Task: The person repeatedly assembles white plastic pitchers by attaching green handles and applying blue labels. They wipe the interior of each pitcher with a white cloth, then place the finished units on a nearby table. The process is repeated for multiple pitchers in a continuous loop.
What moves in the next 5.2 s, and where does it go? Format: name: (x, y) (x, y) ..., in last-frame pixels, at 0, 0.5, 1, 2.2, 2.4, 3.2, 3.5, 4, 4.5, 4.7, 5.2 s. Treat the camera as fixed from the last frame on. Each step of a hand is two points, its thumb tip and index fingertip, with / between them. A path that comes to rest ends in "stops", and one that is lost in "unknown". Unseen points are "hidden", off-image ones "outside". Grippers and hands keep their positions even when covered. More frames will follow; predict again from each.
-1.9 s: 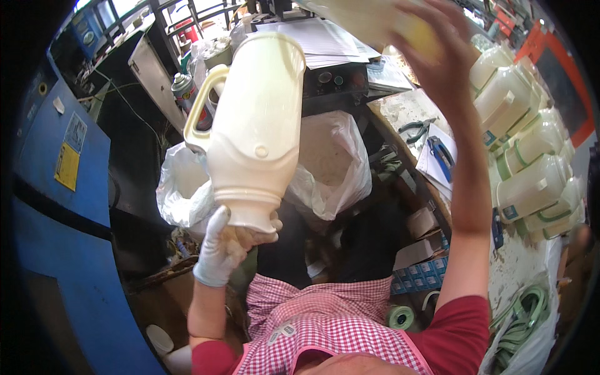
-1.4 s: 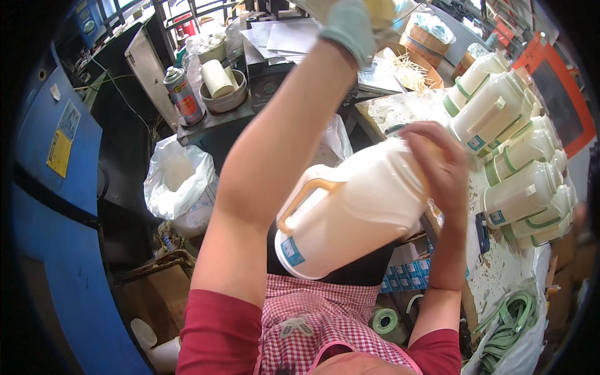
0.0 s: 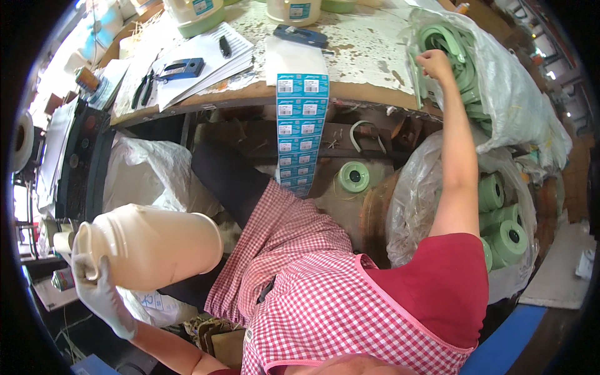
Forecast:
white plastic pitcher: (150, 247) (135, 257) (133, 273) (154, 270) (156, 269) (145, 268) (181, 150) outside outside stops
white plastic pitcher: outside outside outside outside outside hidden hidden outside (286, 374) (205, 344) (136, 306)
green U-shaped handle: hidden (422, 47) (126, 156) (136, 210) (137, 209) (78, 179) (215, 222) hidden hidden hidden hidden
left hand: (99, 254)/(91, 249) (154, 252)/(128, 237) (104, 239)/(130, 232) (148, 246)/(154, 239) (152, 245)/(154, 239) (107, 274)/(105, 263) (182, 299)/(146, 264) (277, 355)/(273, 364) (273, 372)/(275, 371) outside (131, 313)/(127, 280)
right hand: (416, 54)/(421, 62) (443, 24)/(442, 12) (106, 202)/(105, 213) (164, 167)/(154, 188) (165, 165)/(157, 187) (135, 213)/(131, 228) (203, 117)/(203, 111) outside (320, 64)/(320, 54) (201, 192)/(200, 198) (139, 258)/(100, 229)

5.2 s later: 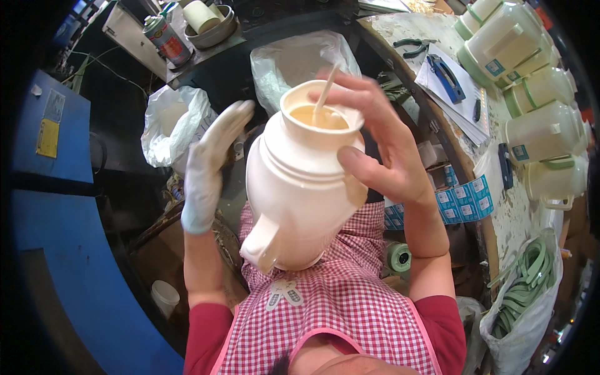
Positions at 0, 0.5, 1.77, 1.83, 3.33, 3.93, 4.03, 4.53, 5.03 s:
white plastic pitcher: (302, 187) (323, 193) (241, 160) (242, 161) (294, 175) (307, 179) (309, 180) (305, 183) (304, 185)
blue barcode label: hidden hidden hidden hidden (480, 200) (484, 202) (484, 201) (358, 225) (324, 224)
thin white plastic stick: (325, 92) (359, 121) hidden hidden hidden hidden hidden hidden hidden
left hand: (208, 146)/(237, 119) (332, 141)/(334, 98) (281, 178)/(268, 125) (288, 181)/(277, 128) (290, 83)/(301, 89) (312, 120)/(314, 131) (315, 121)/(313, 134) (313, 123)/(313, 135) (298, 124)/(307, 137)
right hand: (340, 156)/(336, 82) (338, 137)/(349, 139) (293, 181)/(269, 163) (294, 185)/(275, 170) (486, 223)/(466, 225) (491, 205)/(492, 199) (492, 203)/(493, 200) (364, 233)/(379, 222) (329, 220)/(332, 209)

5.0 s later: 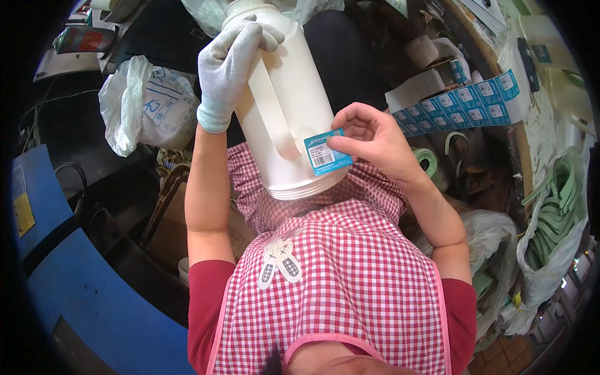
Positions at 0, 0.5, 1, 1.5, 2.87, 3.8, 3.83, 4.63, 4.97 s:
white plastic pitcher: (286, 108) (290, 106) (273, 103) (283, 89) (276, 77) (283, 92) (283, 92) outside (130, 2)
slim black trimming knife: outside outside outside outside (289, 123) outside outside outside outside
left hand: (249, 32)/(271, 46) (243, 34)/(263, 49) (184, 9)/outside outside (252, 77)/(264, 70) (206, 75)/(197, 74) (199, 59)/(191, 62) (115, 162)/(153, 100) (91, 137)/(142, 76)
right hand: (333, 145)/(333, 128) (342, 145)/(338, 137) (297, 140)/(293, 108) outside (297, 141)/(277, 108) (349, 12)/(365, 8) outside unknown

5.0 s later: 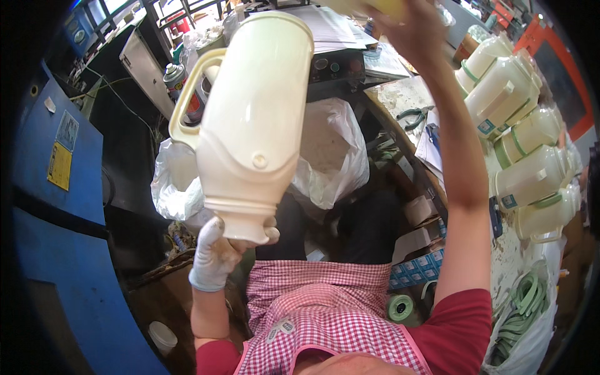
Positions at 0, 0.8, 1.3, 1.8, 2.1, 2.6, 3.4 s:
white plastic pitcher: (361, 6) (342, 162) (416, 229) (354, 244) (342, 242) (339, 253) (327, 257)
green U-shaped handle: hidden hidden hidden hidden (527, 296) (440, 197) (341, 177)
left hand: (212, 217)/(248, 195) outside (364, 167)/(363, 131) (279, 204)/(278, 179) (322, 240)/(321, 217) (345, 158)/(356, 201) (273, 199)/(296, 205)
right hand: (379, 10)/outside (337, 97)/(345, 74) (372, 114)/(363, 133) (508, 303)/(514, 300) (537, 302)/(545, 299) (379, 150)/(354, 141) (387, 195)/(358, 192)

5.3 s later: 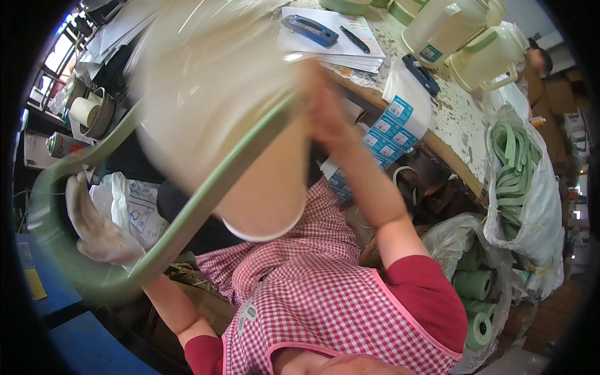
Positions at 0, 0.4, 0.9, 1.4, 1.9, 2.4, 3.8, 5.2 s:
white plastic pitcher: (234, 112) (449, 22) (475, 47) (499, 76) stops
white plastic pitcher: hidden (197, 358) (205, 360) (178, 237) (174, 227) (123, 236) (138, 214) (225, 202)
left hand: (94, 210)/(71, 182) (193, 324)/(201, 340) (212, 360)/(219, 366) (208, 293)/(203, 282) (174, 150)/(185, 121) (88, 286)/(69, 222) (202, 217)/(165, 189) (179, 128)/(186, 131)
right hand: (304, 73)/(294, 103) (432, 42)/(436, 49) (396, 15)/(402, 12) (154, 98)/(149, 104) (188, 146)/(196, 133) outside (194, 221)/(179, 220) (402, 115)/(408, 107)

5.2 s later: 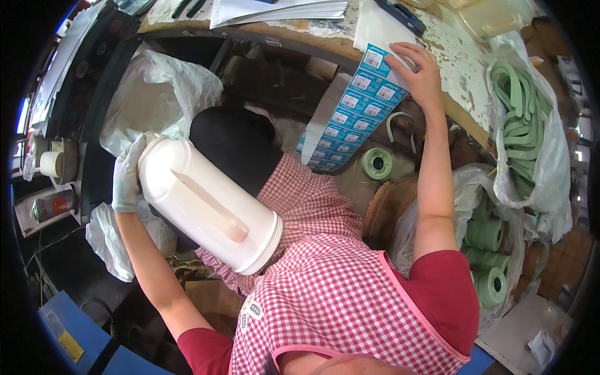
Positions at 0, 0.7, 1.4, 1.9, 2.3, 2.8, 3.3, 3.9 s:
white plastic pitcher: (208, 202) (213, 202) (215, 203) (209, 210) (152, 324) (207, 268) (216, 252) (194, 206)
blue barcode label: (375, 59) (322, 133) (254, 233) (263, 232) hidden hidden hidden hidden
left hand: (140, 140)/(149, 139) (137, 145)/(151, 139) (132, 151)/(148, 141) (127, 155)/(138, 145) (220, 353)/(154, 355) (231, 305)/(209, 280) (237, 289)/(206, 267) (102, 169)/(105, 164)
right hand: (388, 60)/(393, 50) (340, 136)/(339, 139) (259, 232)/(253, 216) (244, 194)/(241, 196) (205, 360)/(153, 327) (284, 265)/(258, 260) (276, 253)/(258, 242) outside

